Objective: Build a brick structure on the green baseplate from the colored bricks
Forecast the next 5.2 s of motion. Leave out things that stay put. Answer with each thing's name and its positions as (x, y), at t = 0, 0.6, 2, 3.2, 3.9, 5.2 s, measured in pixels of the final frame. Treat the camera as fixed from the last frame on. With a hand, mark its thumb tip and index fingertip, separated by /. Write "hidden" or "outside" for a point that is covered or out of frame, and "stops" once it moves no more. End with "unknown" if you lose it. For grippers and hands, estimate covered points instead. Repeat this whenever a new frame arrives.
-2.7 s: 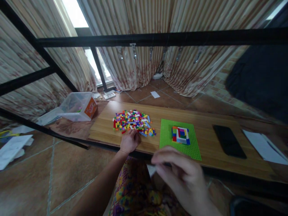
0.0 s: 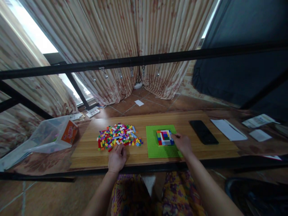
small light blue brick: hidden hidden hidden (137, 145) (148, 148) (167, 139)
right hand: (172, 134)/(171, 137) (170, 135)/(171, 136) (143, 149)/(142, 148) (138, 147)/(138, 145) (149, 147)/(147, 146) (168, 138)/(166, 138)

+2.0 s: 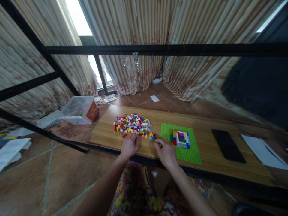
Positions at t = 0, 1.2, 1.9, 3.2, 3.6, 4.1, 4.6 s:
small light blue brick: hidden (151, 137) (162, 144) (183, 140) stops
right hand: (156, 143)/(154, 142) (151, 139)/(151, 138) (163, 143)/(161, 141) (184, 140)/(182, 139) (187, 141)/(185, 141) (185, 139)/(190, 135) (184, 141)/(184, 137)

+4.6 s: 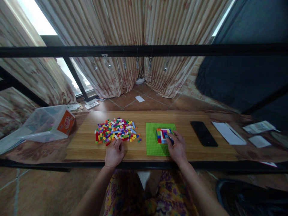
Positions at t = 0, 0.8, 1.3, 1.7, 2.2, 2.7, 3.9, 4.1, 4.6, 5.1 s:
left hand: (122, 144)/(123, 145) (122, 144)/(123, 145) (122, 144)/(123, 145) (122, 144)/(123, 145) (122, 145)/(123, 146) (122, 148)/(124, 148) (121, 147)/(124, 147) (117, 150)/(119, 148) (96, 148)/(95, 142) (102, 149)/(103, 148)
right hand: (168, 139)/(167, 135) (169, 137)/(167, 136) (170, 133)/(171, 131) (168, 133)/(170, 131) (168, 134)/(170, 132) (156, 141)/(157, 135) (144, 154)/(142, 151) stops

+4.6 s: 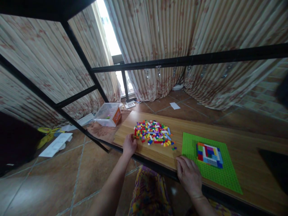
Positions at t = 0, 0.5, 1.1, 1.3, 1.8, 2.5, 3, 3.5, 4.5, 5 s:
left hand: (134, 140)/(134, 135) (139, 142)/(139, 142) (146, 142)/(145, 140) (147, 141)/(146, 142) (152, 136)/(150, 140) (154, 132)/(155, 134) (143, 121)/(144, 119) (143, 120)/(144, 120) (214, 154)/(218, 153) (212, 155)/(214, 157)
right hand: (179, 163)/(177, 159) (179, 163)/(177, 159) (179, 163)/(176, 159) (179, 163)/(176, 159) (179, 163)/(176, 159) (179, 164)/(176, 159) (178, 164)/(176, 159) (178, 163)/(175, 158) (223, 201)/(216, 193) (225, 205)/(217, 200)

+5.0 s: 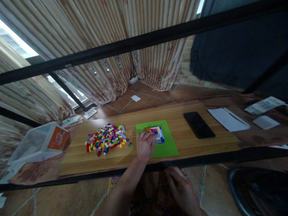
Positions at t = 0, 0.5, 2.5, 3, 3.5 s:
right hand: (169, 176)/(164, 175) (162, 182)/(157, 183) (144, 163)/(142, 156) (142, 164)/(142, 157) (177, 149)/(177, 141)

